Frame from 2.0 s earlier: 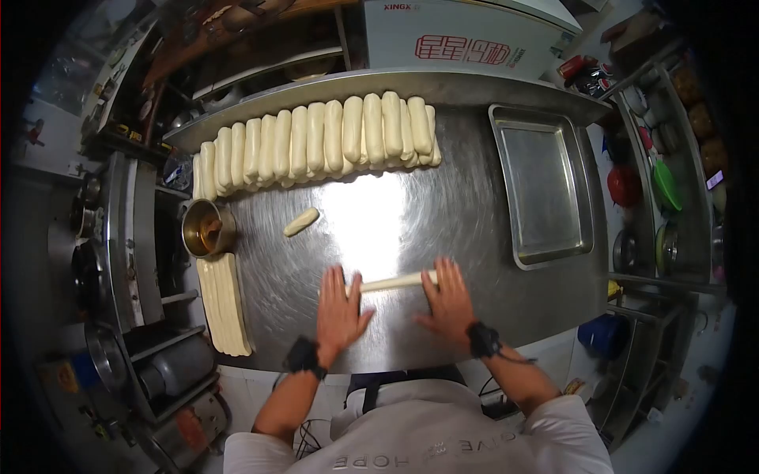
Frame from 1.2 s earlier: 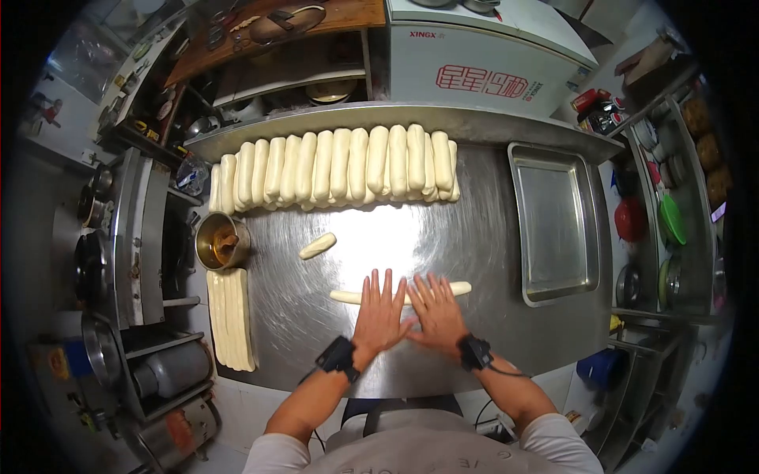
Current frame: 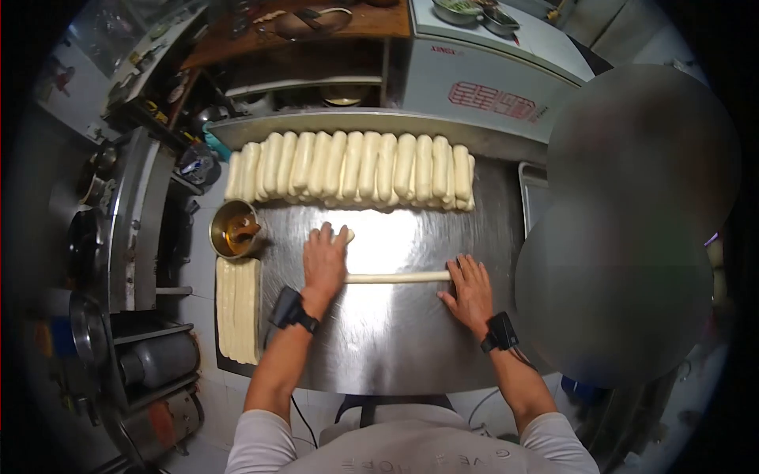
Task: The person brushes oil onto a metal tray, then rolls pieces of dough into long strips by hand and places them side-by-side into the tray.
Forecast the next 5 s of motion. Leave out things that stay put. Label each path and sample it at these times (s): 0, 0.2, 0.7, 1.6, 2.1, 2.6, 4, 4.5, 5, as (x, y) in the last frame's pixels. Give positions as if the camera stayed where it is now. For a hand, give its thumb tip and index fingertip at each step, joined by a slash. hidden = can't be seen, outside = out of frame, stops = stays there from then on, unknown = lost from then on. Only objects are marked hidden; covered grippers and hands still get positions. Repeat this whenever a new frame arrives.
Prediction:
dough strip: (401, 277) (404, 278) (412, 273) (407, 262) (406, 255) stops
small short dough piece: (342, 237) (315, 225) (299, 229) stops
dough strip: (460, 172) (460, 172) (460, 172) (460, 172) (444, 167) (423, 317) (416, 316) (410, 303) (407, 265)
left hand: (338, 247)/(343, 227) (308, 235)/(312, 217) (441, 275)/(429, 241) (382, 254)/(368, 225) (387, 312)/(376, 281) (394, 325)/(402, 297) (387, 305)/(371, 276) (364, 296)/(341, 267) (350, 276)/(344, 268)
right hand: (441, 296)/(453, 263) (448, 295)/(458, 265) (416, 289)/(426, 249) (439, 257)/(451, 230) (433, 147)/(447, 144) (441, 321)/(443, 306) (445, 325)/(458, 290) (455, 306)/(468, 270) (462, 266)/(468, 255)

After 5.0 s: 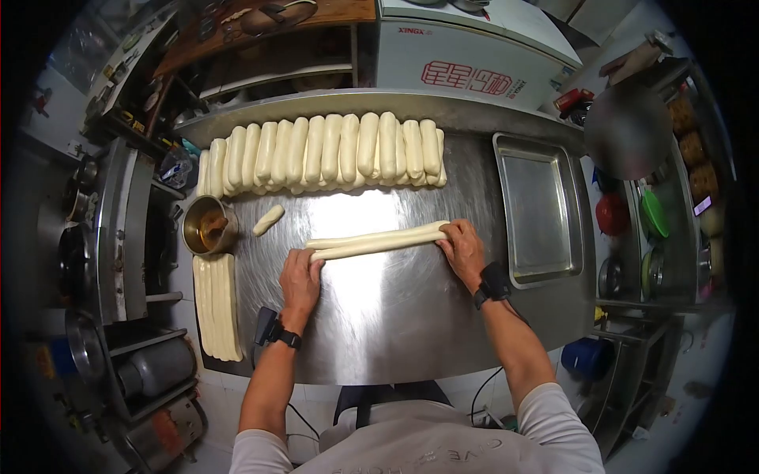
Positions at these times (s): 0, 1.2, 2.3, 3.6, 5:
dough strip: (440, 156) (410, 315) (407, 316) (402, 313) (385, 257)
left hand: (321, 263)/(315, 255) (383, 325)/(389, 298) (400, 305)/(385, 276) (375, 308)/(352, 276) (324, 269)/(319, 261)
right hand: (438, 243)/(443, 232) (427, 325)/(430, 307) (410, 337)/(419, 292) (425, 330)/(435, 284) (446, 256)/(453, 240)

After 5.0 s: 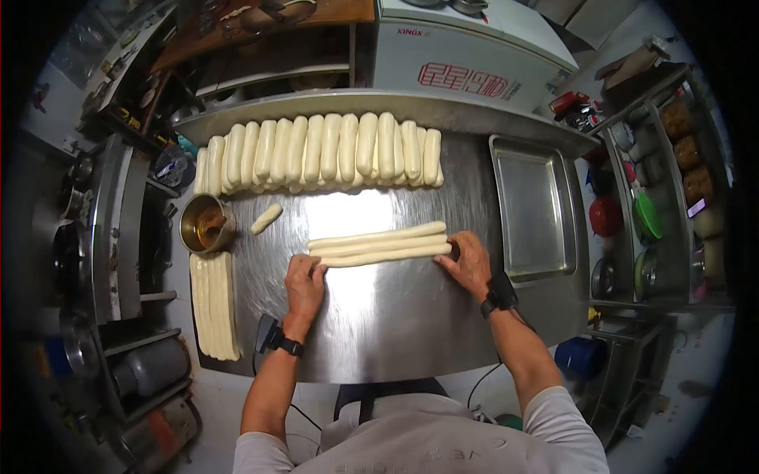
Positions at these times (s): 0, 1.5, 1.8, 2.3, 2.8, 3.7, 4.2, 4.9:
dough strip: hidden (409, 336) (405, 344) (405, 346) (398, 332) (384, 267) stops
dough strip: hidden hidden hidden (432, 157) (432, 157) (432, 157) (427, 150) (402, 319)
left hand: (323, 268)/(318, 259) (438, 348)/(417, 316) (414, 380)/(403, 349) (386, 372)/(375, 345) (363, 339)/(340, 312) (325, 281)/(321, 272) (316, 298)/(315, 291) (373, 330)/(372, 301)
right hand: (443, 255)/(450, 240) (407, 357)/(406, 327) (415, 386)/(421, 349) (430, 369)/(440, 332) (435, 343)/(446, 304) (445, 266)/(452, 256) (412, 127)/(421, 125) (421, 326)/(421, 306)

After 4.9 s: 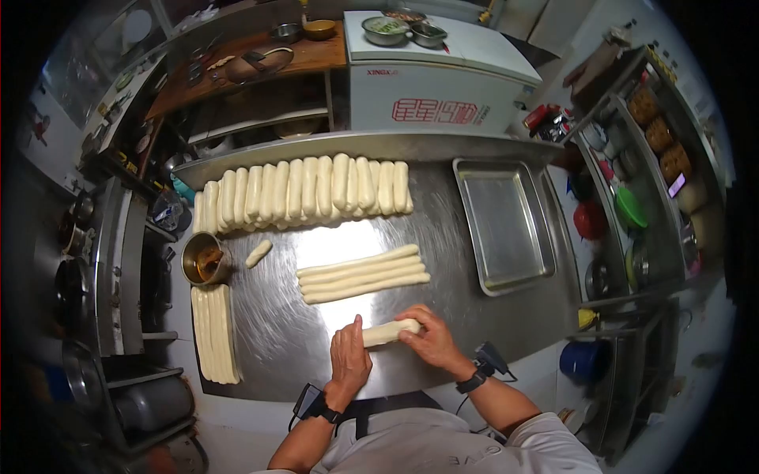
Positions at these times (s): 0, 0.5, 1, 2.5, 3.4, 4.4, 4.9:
dough strip: (358, 262) (358, 262) (358, 262) (358, 262) (357, 262) (374, 258) (512, 193)
dough strip: (361, 271) (361, 271) (361, 271) (361, 271) (360, 271) (376, 267) (514, 201)
dough strip: (363, 281) (363, 281) (363, 281) (363, 281) (362, 280) (377, 278) (512, 210)
dough strip: (366, 289) (366, 289) (366, 289) (366, 289) (364, 289) (379, 287) (514, 218)
dough strip: (384, 333) (407, 371) (399, 365) (372, 310) (368, 299) (379, 298) (508, 227)
left hand: (359, 346)/(354, 317) (434, 395)/(415, 364) (409, 385)/(385, 359) (323, 323)/(320, 315) (308, 296)/(296, 280) (327, 268)/(319, 272) (494, 188)/(485, 192)
right hand: (398, 333)/(396, 315) (409, 393)/(405, 370) (410, 397)/(410, 359) (426, 305)/(426, 295) (415, 264)/(423, 261) (412, 257)/(423, 251) (531, 190)/(538, 188)

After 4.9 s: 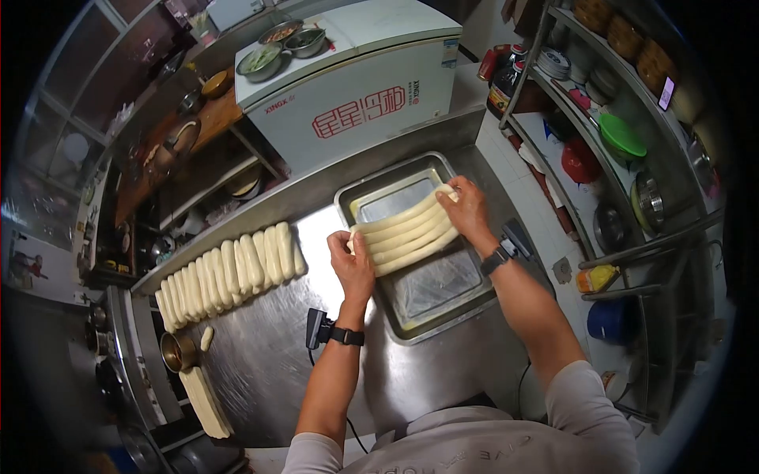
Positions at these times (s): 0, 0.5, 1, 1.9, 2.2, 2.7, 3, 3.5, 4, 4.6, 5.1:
dough strip: (402, 216) (399, 186) (391, 184) stops
dough strip: (406, 226) (402, 194) (394, 192) stops
dough strip: (409, 237) (404, 206) (395, 203) stops
dough strip: (413, 248) (407, 216) (399, 210) stops
dough strip: (416, 256) (410, 227) (402, 220) stops
dough strip: (285, 250) (285, 250) (285, 250) (285, 250) (285, 250) (259, 271) (280, 378) (291, 397) (298, 385) (282, 365) (279, 365)
left hand: (358, 231)/(352, 238) (405, 233)/(374, 208) (395, 218)/(364, 196) (380, 263)/(377, 234) (341, 356)/(333, 336) (262, 378)/(249, 361) (277, 394)/(270, 372) (317, 419)/(298, 391) (309, 403)/(289, 377) (261, 357)/(241, 337) (248, 350)/(233, 331)
right hand: (438, 195)/(449, 186) (440, 215)/(432, 196) (416, 216)/(420, 180) (404, 213)/(402, 187) (296, 234)/(303, 225) (254, 278)/(259, 261) (272, 389)/(271, 376) (290, 420)/(285, 407) (308, 408)/(305, 377) (293, 370)/(295, 335) (290, 375)/(291, 334)

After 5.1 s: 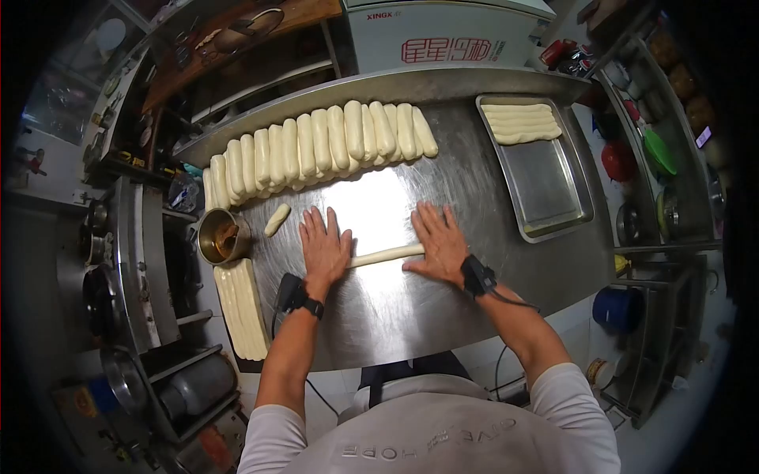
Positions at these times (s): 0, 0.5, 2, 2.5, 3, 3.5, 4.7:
dough strip: (385, 255) (384, 275) (376, 241) stops
dough strip: hidden hidden (325, 170) (427, 331) (411, 294) (415, 307) (400, 303)
left hand: (345, 234)/(326, 209) (408, 305)/(392, 266) (340, 270)/(308, 245) (409, 347)/(411, 324) (427, 291)/(401, 261) (405, 304)/(391, 277) (364, 302)/(338, 277)
right hand: (405, 265)/(418, 215) (398, 310)/(394, 272) (321, 180)/(323, 151) (442, 336)/(444, 320) (404, 318)/(400, 277) (421, 330)/(424, 285) (426, 311)/(429, 265)

